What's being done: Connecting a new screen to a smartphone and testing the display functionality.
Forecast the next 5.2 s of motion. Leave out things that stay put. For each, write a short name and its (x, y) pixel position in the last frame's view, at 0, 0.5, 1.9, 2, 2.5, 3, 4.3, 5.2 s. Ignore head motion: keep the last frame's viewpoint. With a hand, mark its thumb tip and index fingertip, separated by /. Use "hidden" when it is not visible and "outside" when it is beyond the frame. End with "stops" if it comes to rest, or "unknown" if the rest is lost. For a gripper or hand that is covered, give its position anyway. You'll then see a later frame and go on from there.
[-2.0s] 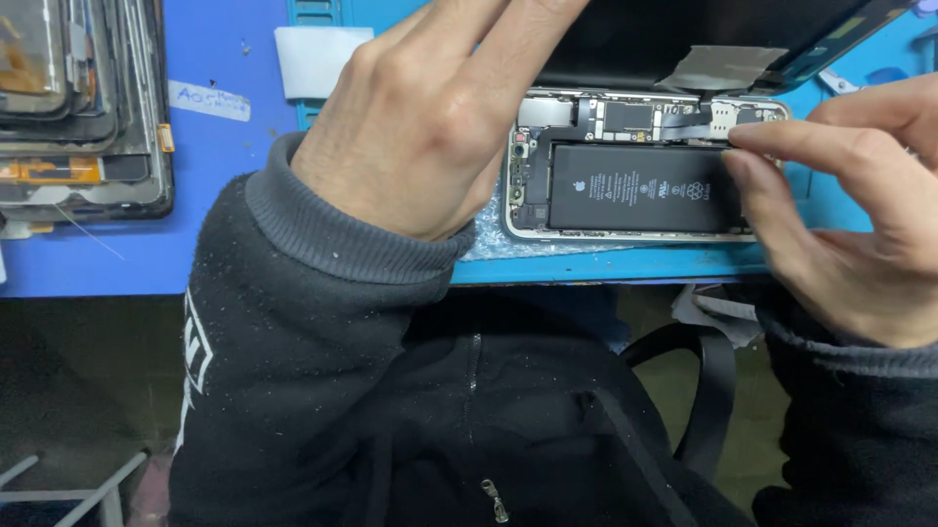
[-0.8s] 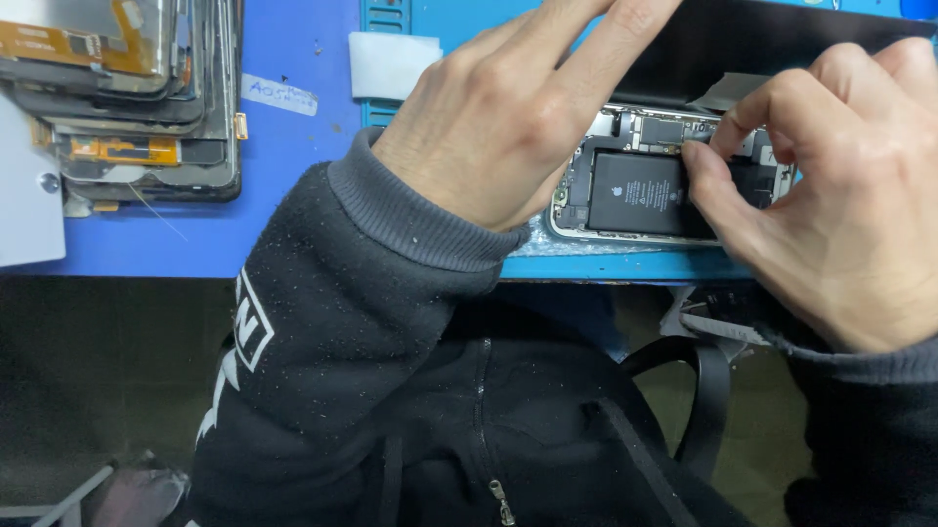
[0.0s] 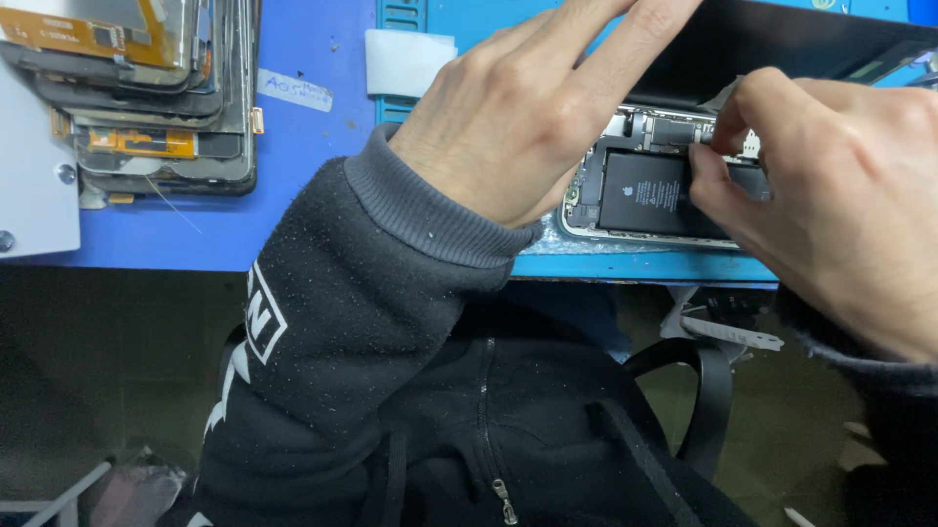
right hand: (696, 149)/(737, 140) (699, 162)/(723, 126) (712, 136)/(750, 157) (711, 129)/(754, 161) (710, 134)/(747, 155) (708, 135)/(741, 160) (709, 141)/(761, 193) (706, 146)/(775, 172)

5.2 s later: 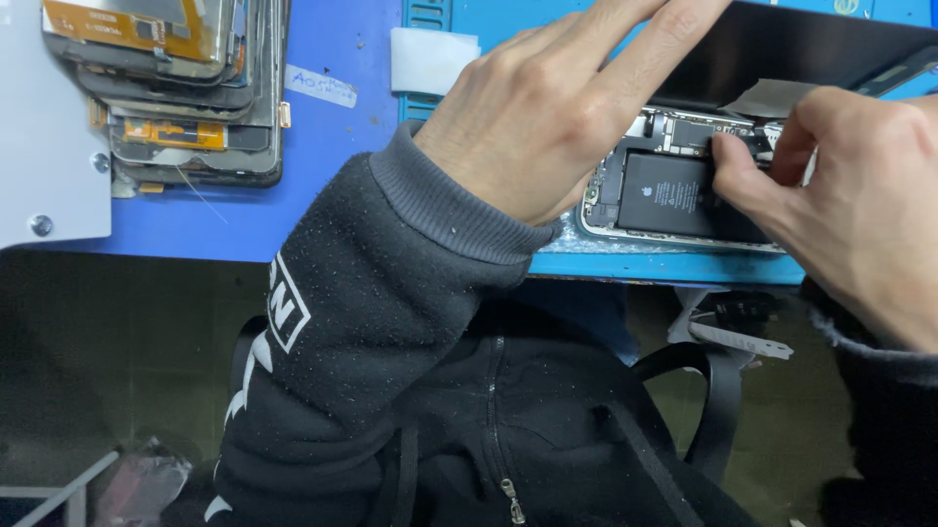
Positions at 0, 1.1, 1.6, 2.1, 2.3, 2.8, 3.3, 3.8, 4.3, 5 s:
black smartphone screen panel: (774, 53) (779, 54) (775, 60) (805, 51) (815, 41) (812, 36) (817, 44) (804, 50) (800, 54) (793, 54)
left hand: (577, 100)/outside (580, 100)/outside (564, 88)/outside (563, 83)/outside (561, 78)/outside (562, 81)/outside (567, 76)/outside (574, 82)/outside (577, 81)/outside (576, 84)/(690, 4)
right hand: (724, 150)/(793, 177) (714, 147)/(768, 157) (828, 127)/(843, 140) (798, 212)/(802, 153) (770, 178)/(777, 136) (792, 173)/(802, 115) (823, 196)/(826, 164) (772, 174)/(778, 146) (771, 183)/(768, 157) (755, 203)/(753, 159)

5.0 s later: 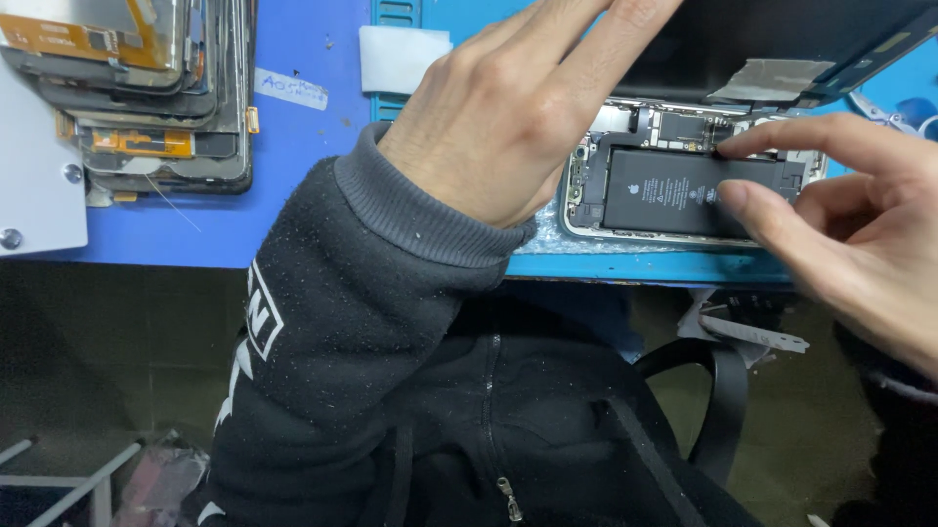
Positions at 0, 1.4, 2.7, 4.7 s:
right hand: (731, 197)/(730, 151) (714, 224)/(749, 158) (721, 207)/(757, 153) (894, 92)/(865, 90)

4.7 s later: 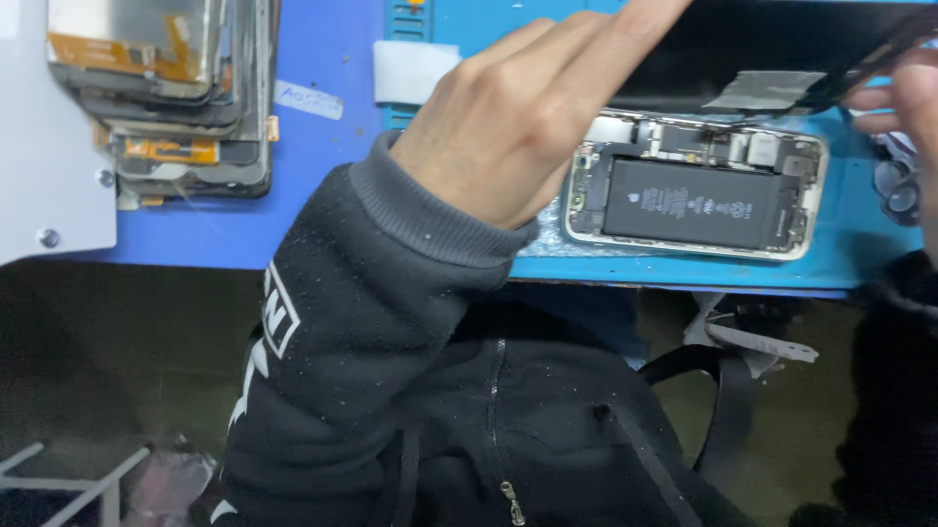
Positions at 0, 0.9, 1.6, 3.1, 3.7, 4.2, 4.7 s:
black smartphone screen panel: (755, 54) (776, 47) (864, 27) (399, 111) (423, 84) (449, 44) outside
open iPhone body with exposed battery: (693, 186) (693, 186) (693, 186) (695, 159) (696, 176) (706, 176) (715, 167)
left hand: (543, 91)/outside (565, 65)/outside (654, 173)/outside (110, 244)/outside (234, 188)/outside (262, 99)/outside (251, 31)/outside
right hand: (893, 97)/(866, 95) (919, 74)/(866, 63) outside (705, 240)/(737, 66) (700, 250)/(704, 72) (701, 245)/(724, 54) (718, 227)/(746, 50)

